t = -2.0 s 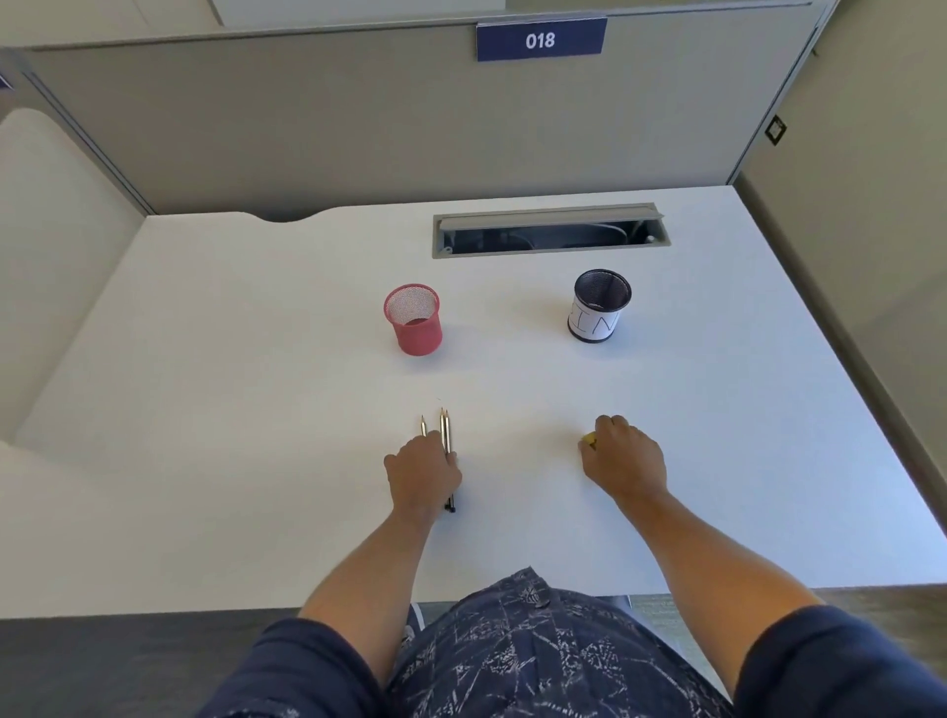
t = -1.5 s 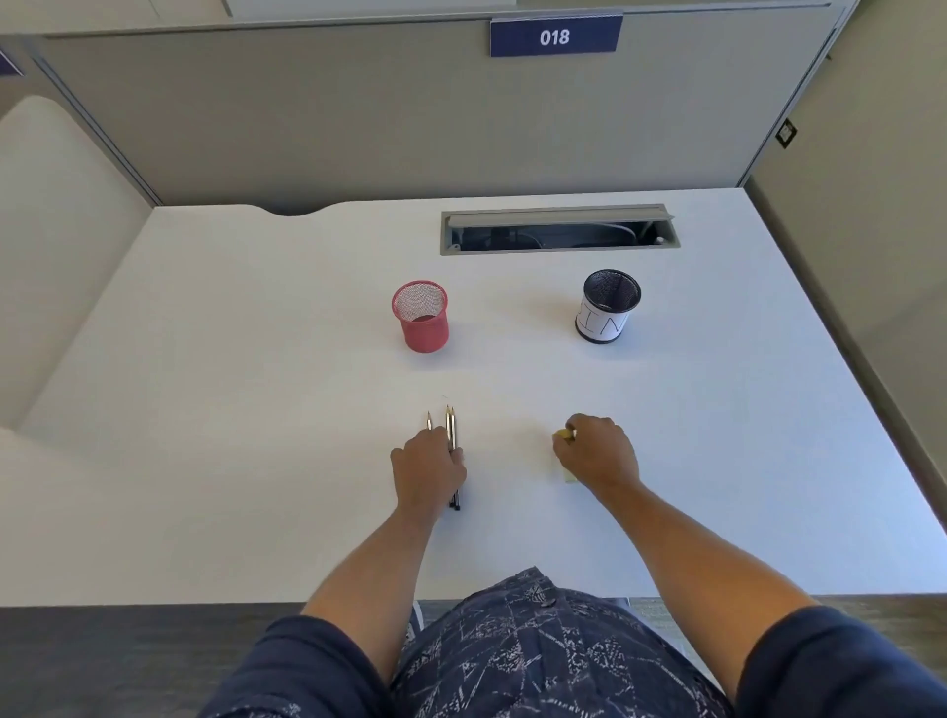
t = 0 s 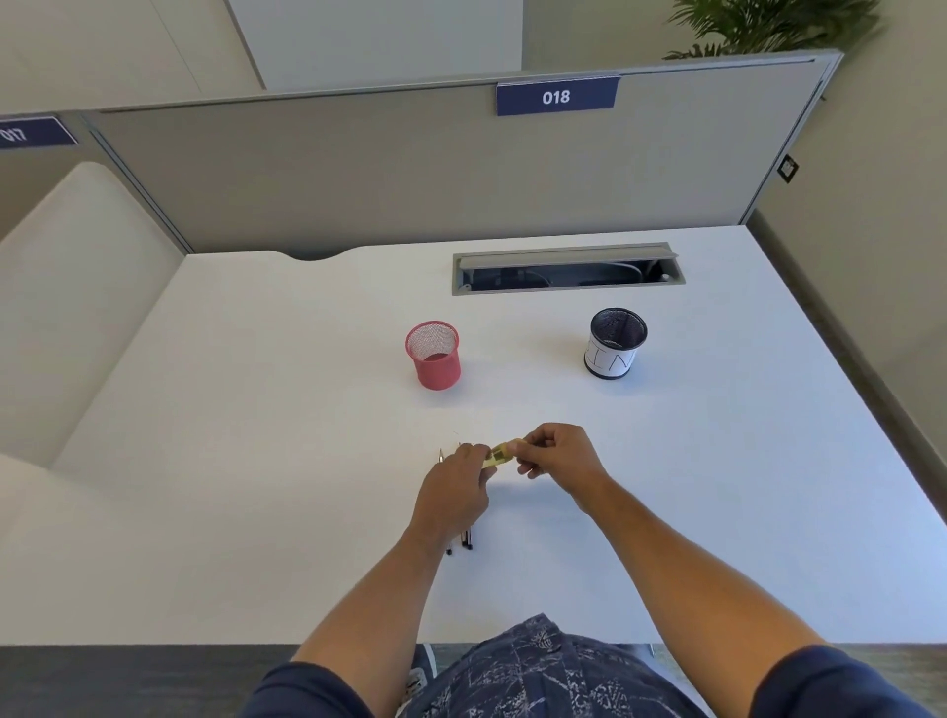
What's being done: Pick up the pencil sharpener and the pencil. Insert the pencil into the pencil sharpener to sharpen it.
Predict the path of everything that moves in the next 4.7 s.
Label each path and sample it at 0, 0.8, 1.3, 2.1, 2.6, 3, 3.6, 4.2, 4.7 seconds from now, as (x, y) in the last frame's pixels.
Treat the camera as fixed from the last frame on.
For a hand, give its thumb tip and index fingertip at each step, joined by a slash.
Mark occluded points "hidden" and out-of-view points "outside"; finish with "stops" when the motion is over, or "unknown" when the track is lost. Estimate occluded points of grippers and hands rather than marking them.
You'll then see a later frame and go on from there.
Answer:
yellow pencil sharpener: (497, 456) (452, 438) (448, 443) (458, 429) (468, 424) (477, 432) (483, 439) stops
striped pencil with black end: (469, 533) (469, 533) (454, 480) (517, 417) (512, 426) (515, 429) (527, 432) (532, 445) (540, 427)
left hand: (486, 464)/(485, 456) (442, 448)/(440, 437) (441, 452)/(437, 441) (450, 438)/(457, 431) (454, 431)/(467, 427) (462, 437)/(475, 433) (475, 425)/(480, 448) (491, 443)/(491, 433) (481, 417)/(492, 448)
right hand: (510, 450)/(524, 457) (473, 496)/(485, 500) (474, 504)/(486, 504) (537, 441)/(533, 440) (530, 437)/(526, 438) (529, 438)/(525, 432) (524, 430)/(526, 431) (518, 433)/(531, 455) (521, 422)/(528, 424)

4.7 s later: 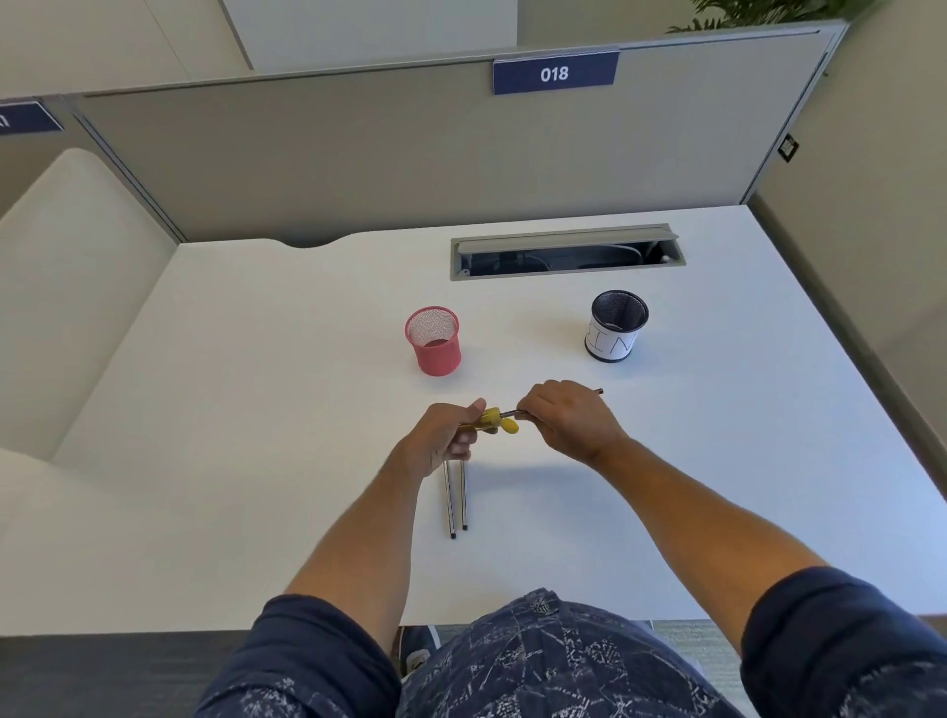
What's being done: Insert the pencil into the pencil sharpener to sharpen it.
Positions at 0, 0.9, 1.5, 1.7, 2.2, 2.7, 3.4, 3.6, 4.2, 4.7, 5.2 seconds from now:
yellow pencil sharpener: (490, 420) (499, 420) (502, 413) (489, 411) (497, 415) (502, 414) (501, 404) (493, 405) (505, 410) (500, 413) (492, 408)
striped pencil with black end: (547, 406) (554, 429) (551, 420) (543, 397) (552, 400) (551, 424) (550, 413) (544, 398) (552, 410) (550, 419) (550, 396)
left hand: (482, 402)/(494, 432) (499, 428)/(502, 414) (499, 417)/(499, 416) (480, 395)/(486, 422) (490, 404)/(496, 428) (507, 423)/(503, 413) (498, 407)/(498, 409) (484, 392)/(486, 412) (502, 416)/(497, 417) (506, 422)/(502, 410) (490, 386)/(496, 418)
right hand: (523, 405)/(529, 408) (522, 424)/(535, 443) (526, 430)/(531, 424) (519, 406)/(518, 401) (522, 406)/(523, 409) (521, 414)/(530, 435) (526, 418)/(530, 411) (518, 403)/(520, 394) (526, 406)/(529, 420) (527, 428)/(533, 423) (524, 398)/(530, 396)

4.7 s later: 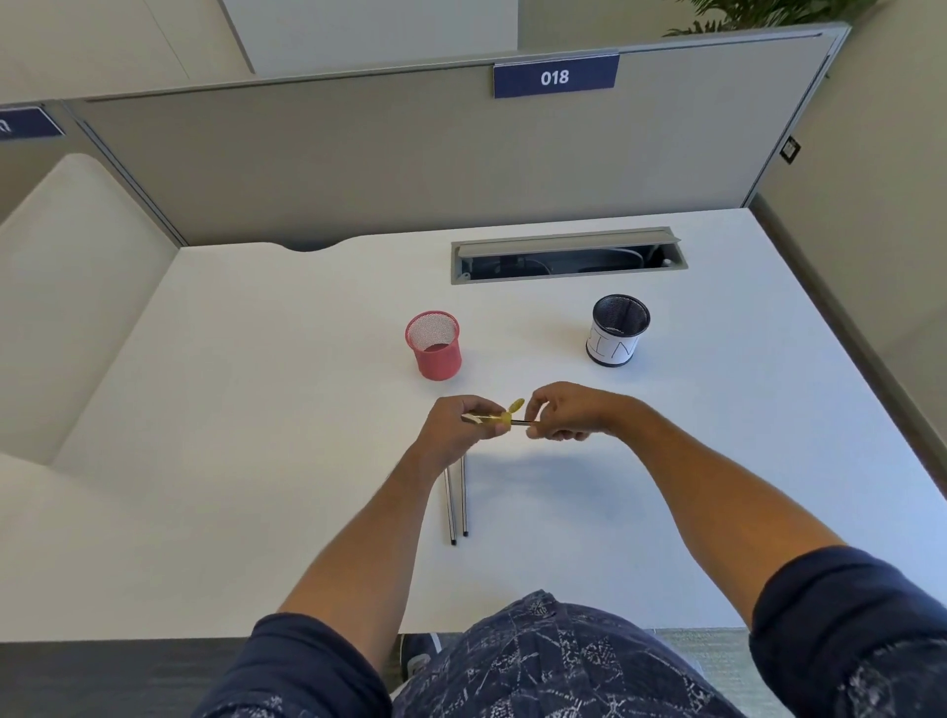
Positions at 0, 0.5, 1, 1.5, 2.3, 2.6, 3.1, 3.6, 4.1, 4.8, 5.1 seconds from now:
striped pencil with black end: (552, 425) (552, 402) (554, 417) (553, 429) (555, 415) (556, 426) (557, 424) (553, 412) (553, 440) (553, 414) (552, 429)
left hand: (508, 428)/(503, 416) (491, 391)/(497, 423) (504, 422)/(499, 426) (510, 434)/(506, 419) (500, 404)/(500, 424) (507, 432)/(502, 424) (512, 421)/(506, 419) (498, 403)/(501, 426) (508, 444)/(506, 424) (501, 403)/(503, 425) (507, 433)/(504, 418)
right hand: (528, 434)/(535, 429) (526, 404)/(532, 402) (525, 415)/(529, 423) (524, 433)/(534, 437) (530, 407)/(531, 412) (531, 422)/(533, 435) (533, 428)/(534, 424) (531, 410)/(534, 411) (530, 430)/(537, 455) (532, 413)/(536, 414) (528, 418)/(536, 442)

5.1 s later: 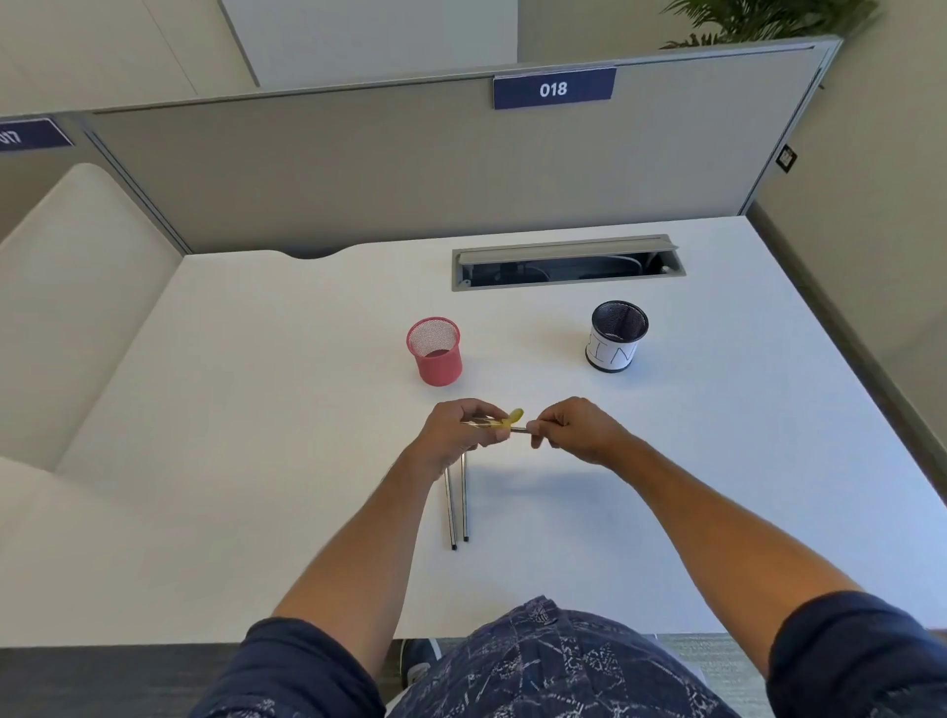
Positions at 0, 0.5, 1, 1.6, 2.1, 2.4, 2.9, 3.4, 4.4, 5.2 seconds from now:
striped pencil with black end: (552, 434) (553, 415) (555, 443) (556, 422) (560, 413) (557, 425) (555, 424) (559, 407) (561, 445) (554, 417)
left hand: (507, 438)/(504, 423) (502, 412)/(502, 434) (512, 449)/(509, 433) (509, 420)/(503, 441) (508, 428)/(508, 426) (508, 440)/(509, 423) (509, 426)/(506, 426) (505, 411)/(504, 426) (516, 449)/(519, 430) (504, 408)/(506, 425)
right hand: (528, 423)/(536, 447) (532, 422)/(533, 419) (530, 433)/(537, 453) (529, 432)/(528, 430) (529, 414)/(533, 420) (526, 424)/(531, 437) (528, 431)/(527, 429) (529, 409)/(535, 412) (532, 445)/(543, 451) (529, 411)/(536, 417)

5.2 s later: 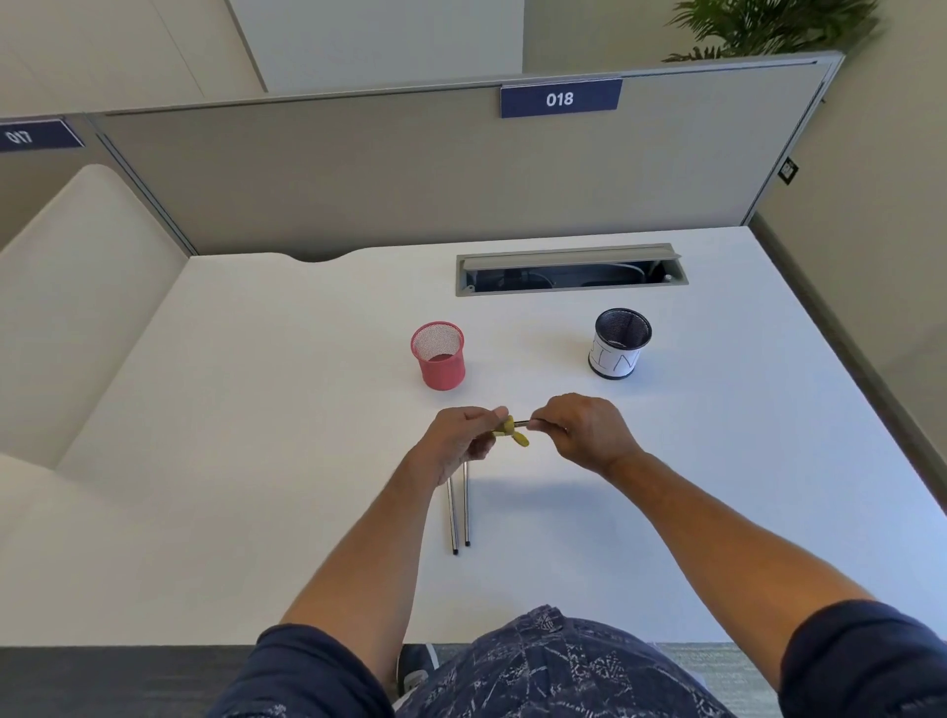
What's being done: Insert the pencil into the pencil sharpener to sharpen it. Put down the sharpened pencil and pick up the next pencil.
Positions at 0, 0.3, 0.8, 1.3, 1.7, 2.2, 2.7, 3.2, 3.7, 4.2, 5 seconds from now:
yellow pencil sharpener: (507, 426) (513, 436) (514, 430) (507, 434) (520, 446) (510, 436) (486, 425) (481, 425) (477, 412) stops
striped pencil with black end: (558, 422) (564, 448) (554, 441) (560, 433) (558, 448) (569, 462) (631, 462) (631, 470) (625, 459) stops
striped pencil with black end: (466, 497) (466, 497) (466, 497) (466, 497) (466, 497) (466, 497) (466, 497) (466, 497) (466, 497) (504, 490) (546, 435)
left hand: (508, 413)/(509, 430) (512, 448)/(514, 433) (513, 435)/(505, 438) (508, 413)/(509, 442) (514, 439)/(509, 445) (512, 449)/(510, 434) (492, 439)/(486, 427) (490, 437)/(483, 425) (486, 421)/(479, 412) (482, 424)/(476, 415) (481, 428)/(474, 420)
right hand: (532, 416)/(539, 423) (532, 439)/(538, 459) (538, 441)/(533, 437) (538, 429)/(541, 429) (534, 441)/(541, 456) (548, 448)/(552, 462) (619, 440)/(623, 455) (626, 453)/(634, 455) (506, 511)/(481, 484) (507, 506)/(505, 495) (530, 436)/(520, 427)

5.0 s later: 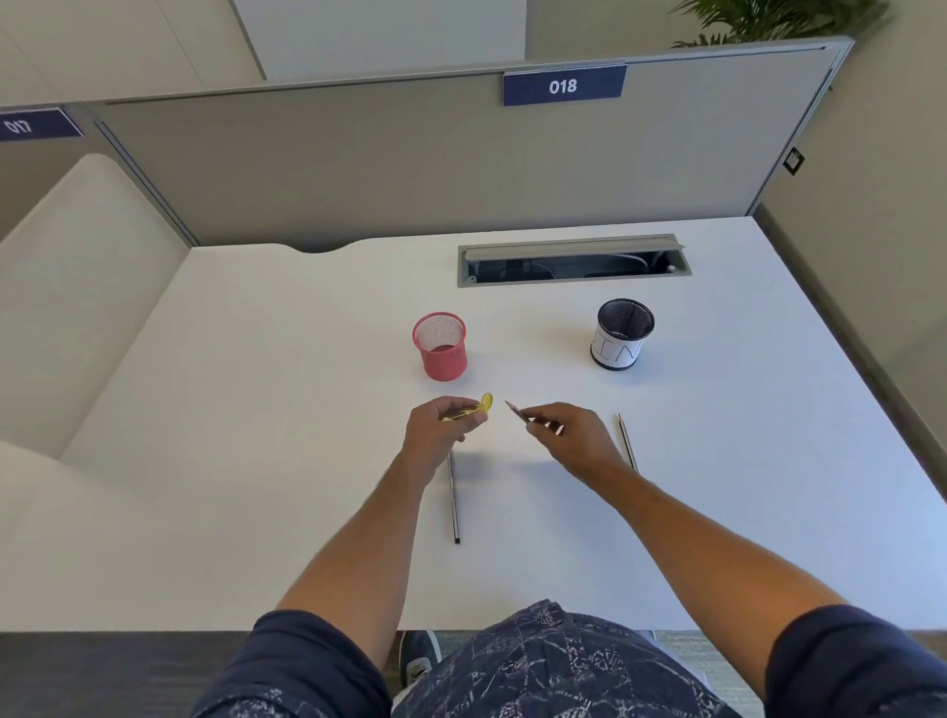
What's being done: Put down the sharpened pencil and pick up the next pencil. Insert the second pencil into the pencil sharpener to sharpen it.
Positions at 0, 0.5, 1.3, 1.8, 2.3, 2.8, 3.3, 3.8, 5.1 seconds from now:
yellow pencil sharpener: (476, 409) (493, 414) (504, 425) (511, 429) (511, 428) (496, 421) (505, 417) (507, 417) (501, 424)
striped pencil with black end: (547, 425) (546, 422) (551, 426) (556, 440) (556, 430) (553, 402) (552, 418) (555, 429) (549, 442)
left hand: (482, 418)/(476, 410) (497, 420)/(491, 414) (501, 432)/(499, 428) (511, 442)/(506, 428) (508, 425)/(503, 427) (496, 405)/(499, 425) (503, 431)/(501, 420) (508, 428)/(505, 418) (505, 441)/(505, 421)
right hand: (531, 426)/(522, 417) (524, 428)/(514, 418) (521, 427)/(523, 438) (529, 436)/(535, 452) (529, 438)/(528, 433) (523, 408)/(527, 410) (522, 417)/(527, 435) (531, 436)/(533, 432) (527, 431)/(530, 455)

